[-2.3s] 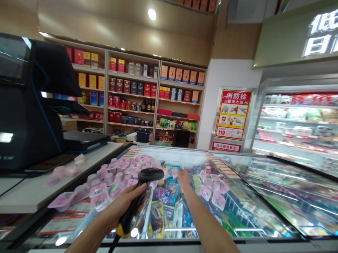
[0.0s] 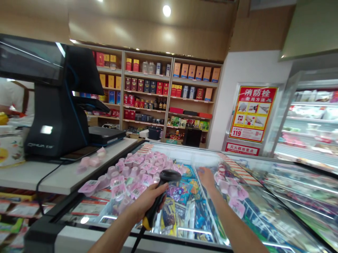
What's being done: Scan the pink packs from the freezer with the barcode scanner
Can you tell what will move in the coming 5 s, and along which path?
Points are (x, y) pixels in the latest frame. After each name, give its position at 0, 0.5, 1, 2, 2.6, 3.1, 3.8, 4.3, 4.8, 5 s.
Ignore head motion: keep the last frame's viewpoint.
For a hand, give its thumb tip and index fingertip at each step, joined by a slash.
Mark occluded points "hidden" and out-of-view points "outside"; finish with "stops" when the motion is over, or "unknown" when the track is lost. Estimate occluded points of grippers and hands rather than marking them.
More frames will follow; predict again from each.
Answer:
black and yellow barcode scanner: (160, 194) (170, 193) (170, 191) (164, 189) (173, 191) (170, 192) (167, 192) (180, 201) (171, 196) (170, 194)
small pink pack: hidden (216, 177) (201, 172) hidden hidden hidden hidden hidden hidden hidden
small pink pack: hidden hidden hidden hidden hidden (195, 171) (187, 171) hidden hidden hidden
small pink pack: (237, 207) (237, 207) (237, 207) (237, 207) (237, 207) (237, 207) (237, 207) (237, 204) (205, 173) (201, 170)
left hand: (168, 182)/(166, 192) (179, 182)/(176, 192) (179, 182)/(176, 193) (172, 179)/(171, 190) (182, 182)/(179, 193) (178, 182)/(175, 192) (175, 181)/(173, 193) (190, 190)/(187, 199) (181, 186)/(177, 196) (179, 184)/(176, 196)
right hand: (199, 171)/(199, 169) (218, 182)/(215, 173) (203, 175)/(202, 169) unknown

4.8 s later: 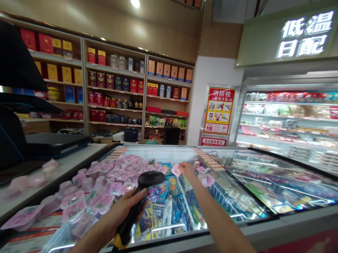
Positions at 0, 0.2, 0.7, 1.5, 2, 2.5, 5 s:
black and yellow barcode scanner: (138, 202) (137, 200) (136, 199) (146, 197) (141, 199) stops
small pink pack: (177, 170) (173, 168) (167, 169) hidden hidden hidden hidden
small pink pack: hidden hidden hidden (188, 169) (172, 170) (169, 170) (166, 169)
left hand: (149, 188)/(146, 200) (147, 187)/(144, 201) (147, 186)/(144, 199) (156, 184)/(154, 196) (152, 184)/(149, 197) (151, 184)/(149, 200) (152, 183)/(148, 195)
right hand: (180, 167)/(177, 166) (177, 165)/(175, 164) (171, 170)/(169, 172) (188, 170)/(188, 163) (175, 174)/(178, 161) (168, 178)/(170, 165) (186, 173)/(186, 166)

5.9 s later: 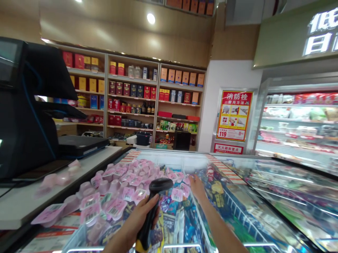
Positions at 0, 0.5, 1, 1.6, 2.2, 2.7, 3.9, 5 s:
black and yellow barcode scanner: (151, 208) (147, 209) (147, 215) (160, 206) (152, 203) (148, 205) (148, 203) (169, 202)
small pink pack: (185, 190) (185, 190) (168, 197) (191, 181) (217, 180) (229, 183) stops
small pink pack: (187, 180) (180, 181) (180, 181) (180, 181) (180, 181) (183, 181) (214, 181) hidden
left hand: (160, 194)/(159, 205) (156, 198)/(155, 210) (154, 200)/(154, 209) (169, 193)/(168, 204) (162, 189)/(161, 201) (158, 191)/(157, 204) (157, 190)/(155, 203) (178, 188)/(178, 199)
right hand: (190, 177)/(191, 175) (187, 179)/(184, 177) (179, 199)/(176, 186) (187, 186)/(188, 178) (209, 179)/(218, 175) (183, 184)/(183, 179) (213, 182)/(217, 174) (198, 184)/(197, 173)

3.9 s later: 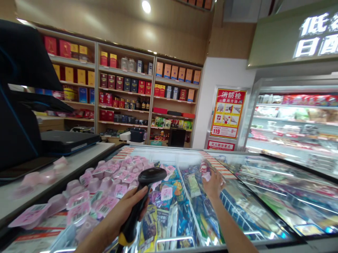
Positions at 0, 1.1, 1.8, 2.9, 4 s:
black and yellow barcode scanner: (139, 200) (162, 198) (147, 198) (158, 201) (140, 206)
small pink pack: hidden (189, 173) (203, 175) (202, 176) hidden
small pink pack: hidden hidden hidden (186, 174) (198, 176)
left hand: (149, 187)/(147, 201) (171, 184)/(170, 196) (157, 185)/(155, 197) (167, 188)/(166, 198) (151, 192)/(149, 204)
right hand: (205, 178)/(209, 170) (191, 179)/(190, 170) (201, 178)/(204, 171) (185, 179)/(188, 167) (171, 191)/(170, 193)

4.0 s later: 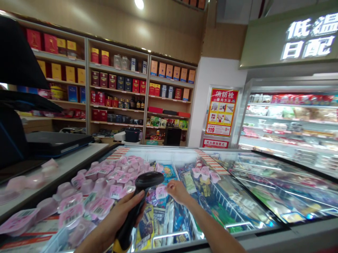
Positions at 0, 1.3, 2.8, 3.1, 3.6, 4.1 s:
black and yellow barcode scanner: (136, 204) (135, 196) (139, 197) (132, 194) (122, 199) (133, 200)
small pink pack: (162, 192) (198, 172) hidden hidden hidden hidden
small pink pack: hidden hidden (181, 170) (189, 171) (185, 173) (185, 173)
left hand: (146, 191)/(145, 203) (146, 182)/(145, 194) (149, 183)/(148, 194) (142, 181)/(140, 192) (133, 184)/(131, 198) (144, 186)/(142, 200)
right hand: (167, 189)/(166, 191) (196, 170)/(196, 172) (187, 172)/(186, 173) (193, 169)/(195, 168) (159, 167)/(158, 169) (168, 168)/(168, 170)

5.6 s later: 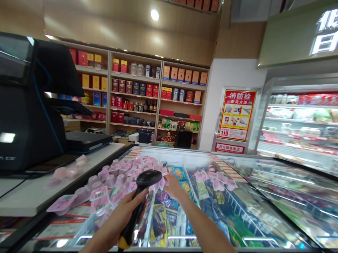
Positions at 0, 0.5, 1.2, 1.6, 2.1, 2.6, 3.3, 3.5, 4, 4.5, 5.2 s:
black and yellow barcode scanner: (138, 202) (149, 202) (143, 196) (136, 199) (139, 202) (149, 205) (144, 202) (133, 202) (114, 210) (127, 208) (151, 207)
small pink pack: (163, 182) (181, 175) (202, 177) (201, 179) (201, 179) (201, 179) hidden hidden hidden hidden hidden
small pink pack: hidden hidden (164, 172) (164, 172) (173, 173) (179, 171) (190, 177) (193, 178) (199, 181) stops
small pink pack: hidden hidden hidden hidden hidden hidden hidden hidden (155, 185) (167, 177) (180, 173)
left hand: (149, 190)/(147, 204) (160, 189)/(157, 204) (154, 185)/(150, 198) (147, 186)/(144, 201) (148, 188)/(145, 205) (160, 192)/(157, 205) (154, 189)/(151, 206) (144, 189)/(140, 206) (128, 195)/(125, 209) (139, 196)/(136, 210) (162, 196)/(158, 211)
right hand: (167, 187)/(163, 180) (181, 179)/(183, 173) (201, 180)/(206, 175) (172, 173)/(171, 166) (178, 170)/(177, 169) (182, 169)/(181, 169) unknown

